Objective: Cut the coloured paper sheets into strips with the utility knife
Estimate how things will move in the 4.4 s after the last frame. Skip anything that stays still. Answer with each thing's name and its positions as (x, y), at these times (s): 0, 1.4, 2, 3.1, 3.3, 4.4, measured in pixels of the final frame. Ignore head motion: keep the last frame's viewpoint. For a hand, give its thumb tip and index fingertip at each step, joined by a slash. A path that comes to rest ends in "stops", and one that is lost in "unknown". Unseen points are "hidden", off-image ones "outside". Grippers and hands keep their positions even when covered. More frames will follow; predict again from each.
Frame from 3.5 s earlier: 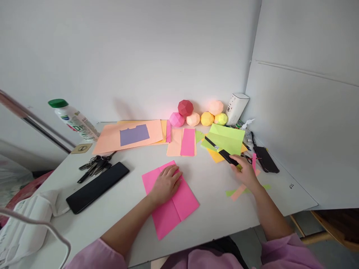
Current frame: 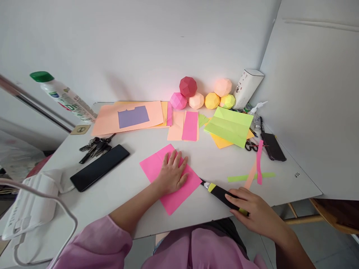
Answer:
black and yellow utility knife: (221, 194) (215, 182) (212, 177) (206, 170) (208, 171) (201, 162)
right hand: (234, 206)/(222, 197) (229, 191)/(218, 184) (226, 186)/(216, 180) (219, 180)/(210, 173) (218, 179)/(209, 172) (213, 169)/(204, 164)

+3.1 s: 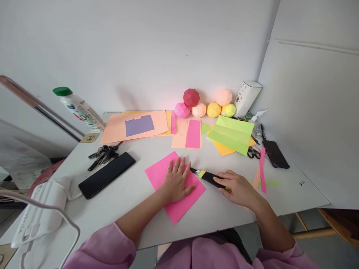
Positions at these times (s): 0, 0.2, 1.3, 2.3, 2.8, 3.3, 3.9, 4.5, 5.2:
black and yellow utility knife: (210, 178) (211, 179) (204, 170) (202, 166) (199, 164) (192, 159) (198, 163) (202, 165) (228, 143)
left hand: (196, 186)/(191, 163) (196, 186)/(191, 163) (191, 177)/(180, 157) (190, 177)/(180, 157) (190, 177)/(181, 157) (190, 177)/(180, 157) (188, 173)/(179, 155) (170, 156)/(164, 146) (172, 156)/(170, 149)
right hand: (223, 188)/(214, 181) (222, 187)/(213, 180) (217, 177)/(208, 171) (213, 172)/(205, 166) (210, 171)/(202, 164) (202, 167)/(196, 161) (209, 170)/(201, 163) (211, 171)/(204, 164) (233, 150)/(230, 145)

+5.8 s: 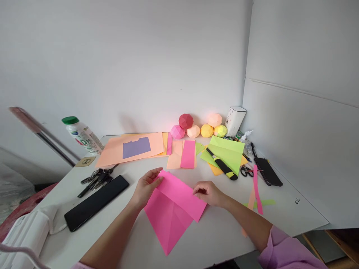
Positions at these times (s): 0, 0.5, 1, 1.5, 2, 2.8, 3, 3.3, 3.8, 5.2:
black and yellow utility knife: (223, 165) (223, 165) (223, 165) (223, 165) (223, 165) (223, 165) (223, 165) (223, 165) (223, 165) (226, 218)
large pink paper sheet: (170, 214) (168, 209) (177, 207) (187, 209) (190, 210) (186, 213) (182, 209) (177, 206) (177, 203) (173, 201)
wide pink paper strip: (182, 195) (189, 155) stops
left hand: (162, 176)/(162, 169) (165, 185)/(167, 176) (173, 210)/(163, 183) (182, 212)/(179, 183) (185, 213)/(181, 184) (182, 201)/(176, 210) (175, 200)/(178, 206) (151, 180)/(154, 171) (176, 194)/(173, 181) (178, 194)/(178, 190)
right hand: (194, 195)/(193, 195) (197, 163)/(193, 158) (197, 196)/(195, 194) (198, 186)/(199, 187) (198, 185)/(204, 188) (193, 194)/(184, 197) (190, 214)/(178, 199) (183, 232)/(176, 207) (188, 231)/(184, 199) (245, 225)/(233, 215)

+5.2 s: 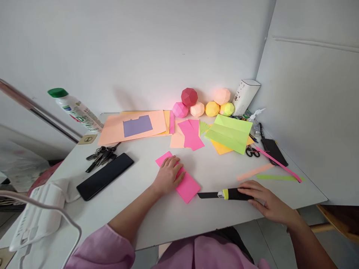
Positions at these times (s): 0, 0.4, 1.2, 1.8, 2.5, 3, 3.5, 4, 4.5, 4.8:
black and yellow utility knife: (231, 194) (227, 195) (223, 200) (226, 198) (225, 196) (219, 189) (219, 187) (215, 180) (215, 178) (211, 177)
left hand: (183, 172)/(184, 168) (184, 172)/(184, 168) (195, 191)/(190, 166) unknown
right hand: (248, 200)/(237, 192) (244, 202)/(232, 194) (238, 212)/(225, 201) (243, 210)/(229, 199) (241, 207)/(228, 196) (232, 196)/(221, 188) (235, 196)/(223, 188) (228, 186)/(217, 180) (228, 184)/(217, 178) (224, 183)/(213, 178)

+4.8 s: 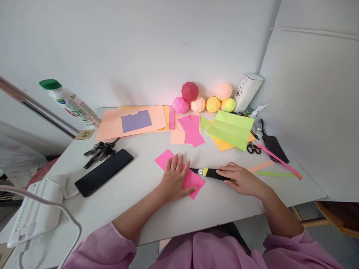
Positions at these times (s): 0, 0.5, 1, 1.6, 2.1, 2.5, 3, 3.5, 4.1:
black and yellow utility knife: (213, 173) (212, 172) (212, 172) (210, 169) (204, 168) (207, 166) (201, 164) (204, 162) (197, 160)
left hand: (195, 188)/(189, 161) (196, 189)/(187, 161) (186, 172)/(174, 155) (188, 176)/(177, 156) (188, 176)/(177, 156) (189, 176)/(177, 156) (189, 176)/(177, 155) (185, 170)/(176, 155) (186, 172)/(175, 154)
right hand: (225, 180)/(214, 174) (225, 177)/(214, 171) (224, 178)/(214, 172) (223, 176)/(212, 170) (216, 174)/(206, 168) (220, 172)/(210, 165) (213, 170)/(203, 164) (215, 168)/(206, 162) (209, 166)/(199, 160)

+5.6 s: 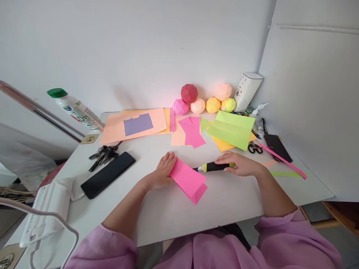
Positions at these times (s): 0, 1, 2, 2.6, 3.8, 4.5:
black and yellow utility knife: (213, 167) (194, 162) (193, 160) (199, 158) (218, 157) (218, 157)
left hand: (179, 177)/(178, 156) (185, 176)/(176, 156) (184, 176)/(176, 156) (183, 171)/(175, 154) (176, 169)/(169, 159) (181, 165)/(176, 161)
right hand: (225, 169)/(214, 164) (204, 169)/(196, 162) (202, 167)/(195, 159) (210, 164)/(202, 157) (207, 169)/(203, 173) (201, 180)/(197, 171)

